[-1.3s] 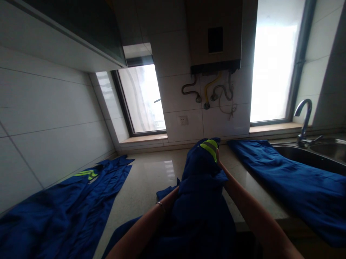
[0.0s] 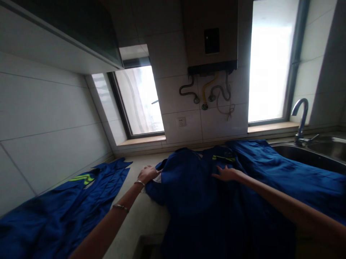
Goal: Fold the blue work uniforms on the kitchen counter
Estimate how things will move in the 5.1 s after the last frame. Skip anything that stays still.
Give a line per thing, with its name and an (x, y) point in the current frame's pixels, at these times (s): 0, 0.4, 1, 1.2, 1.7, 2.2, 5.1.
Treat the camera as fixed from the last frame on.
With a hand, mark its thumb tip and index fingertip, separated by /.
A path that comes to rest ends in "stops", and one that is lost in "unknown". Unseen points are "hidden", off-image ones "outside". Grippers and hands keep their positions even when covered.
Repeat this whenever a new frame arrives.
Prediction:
blue work jacket with yellow stripes: (203, 198) (206, 200) (200, 195) (208, 193) (207, 203) (208, 205) (204, 196)

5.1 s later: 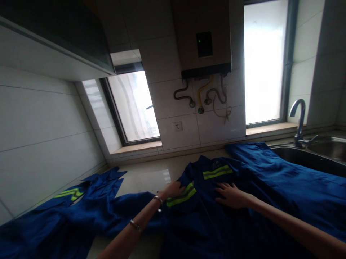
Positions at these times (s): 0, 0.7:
left hand: (183, 189)/(179, 190) (184, 176)/(189, 169)
right hand: (217, 200)/(214, 190) (202, 163)/(202, 162)

